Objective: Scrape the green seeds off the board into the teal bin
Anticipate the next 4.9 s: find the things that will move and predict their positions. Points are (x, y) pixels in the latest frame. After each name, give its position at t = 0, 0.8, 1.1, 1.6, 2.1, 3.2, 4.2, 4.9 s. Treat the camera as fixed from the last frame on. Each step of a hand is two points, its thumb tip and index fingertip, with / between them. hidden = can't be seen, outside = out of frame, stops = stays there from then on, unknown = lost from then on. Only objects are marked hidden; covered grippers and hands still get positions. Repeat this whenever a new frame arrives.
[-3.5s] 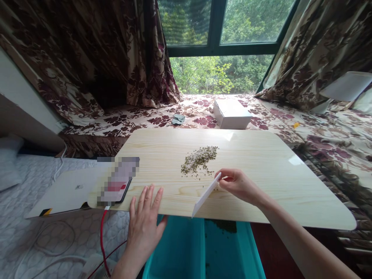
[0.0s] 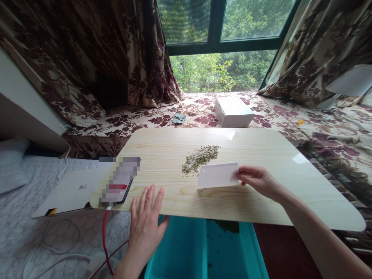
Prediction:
white plastic scraper card: (219, 175) (225, 197) (243, 193) (235, 172) (223, 178) (227, 183) (234, 187) (224, 181)
right hand: (235, 175)/(233, 176) (240, 187)/(240, 193) (264, 191)/(261, 191) (249, 178)/(246, 175) (238, 184)/(235, 181) (246, 190)/(245, 186) (253, 193)/(252, 188) (241, 188)/(239, 184)

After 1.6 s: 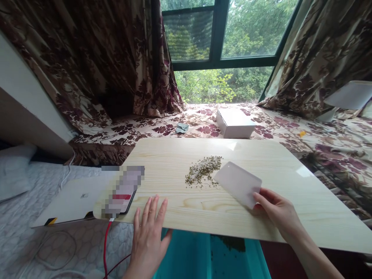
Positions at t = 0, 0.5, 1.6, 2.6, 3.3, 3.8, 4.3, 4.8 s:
white plastic scraper card: (238, 184) (227, 190) (231, 196) (237, 200) (227, 194) (224, 190) (221, 190) (189, 186)
right hand: (252, 191)/(249, 188) (242, 197)/(239, 194) (251, 204)/(249, 200) (258, 207)/(256, 201) (245, 201)/(243, 197) (241, 197)/(240, 193) (237, 195)/(236, 193) (209, 185)/(208, 184)

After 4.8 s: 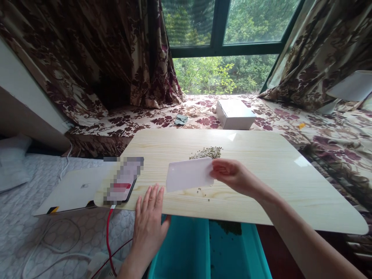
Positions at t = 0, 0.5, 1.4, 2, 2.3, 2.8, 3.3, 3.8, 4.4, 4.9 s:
white plastic scraper card: (189, 174) (177, 188) (208, 235) (231, 176) (231, 178) (232, 177) (234, 178) (242, 182) (243, 177) (241, 178)
left hand: (162, 209)/(163, 189) (161, 209)/(160, 192) (162, 208)/(163, 188) (168, 213)/(171, 191) stops
right hand: (210, 174)/(209, 173) (195, 177)/(191, 177) (228, 210)/(221, 211) (249, 179)/(246, 176) (248, 180)/(247, 178) (248, 179)/(246, 177) (249, 179)/(246, 176) (261, 185)/(258, 181) (261, 181)/(259, 177) (260, 181)/(256, 177)

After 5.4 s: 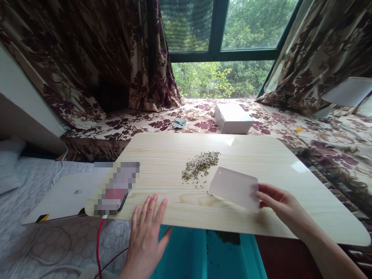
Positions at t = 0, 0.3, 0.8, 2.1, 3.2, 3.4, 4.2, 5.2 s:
white plastic scraper card: (234, 188) (240, 190) (237, 191) (243, 191) (233, 184) (232, 186) (228, 188) (234, 179)
right hand: (254, 190)/(249, 187) (261, 195)/(257, 190) (258, 194)/(253, 191) (263, 194)/(259, 189) (252, 188)/(250, 185) (250, 189)/(248, 185) (247, 192)/(246, 188) (251, 184)/(250, 180)

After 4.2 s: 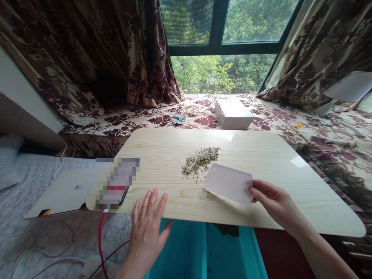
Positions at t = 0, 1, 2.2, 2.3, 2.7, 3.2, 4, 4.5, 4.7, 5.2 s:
white plastic scraper card: (228, 183) (234, 174) (224, 175) (227, 178) (228, 179) (222, 180) (200, 190) (190, 207) (197, 211) (217, 235)
right hand: (248, 186)/(246, 183) (251, 178)/(250, 174) (241, 175)/(237, 175) (244, 177)/(240, 177) (247, 179)/(243, 178) (243, 180)/(236, 178) (218, 178)/(216, 182) (209, 186)/(204, 188) (216, 190)/(211, 193) (237, 212)/(231, 218)

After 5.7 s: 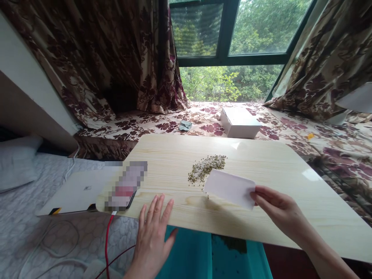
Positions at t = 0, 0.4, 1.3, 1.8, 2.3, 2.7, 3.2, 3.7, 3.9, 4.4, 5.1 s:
white plastic scraper card: (230, 188) (236, 192) (235, 198) (234, 189) (234, 193) (231, 195) (230, 197) (244, 191) (243, 183) (238, 180) (231, 189)
right hand: (252, 195)/(245, 193) (257, 196)/(251, 192) (258, 202)/(254, 198) (253, 193)/(252, 189) (254, 196)/(251, 193) (251, 198)/(249, 195) (250, 199)/(248, 196) (262, 196)/(262, 191) (261, 189)/(260, 185) (255, 184)/(253, 181) (250, 190)/(244, 187)

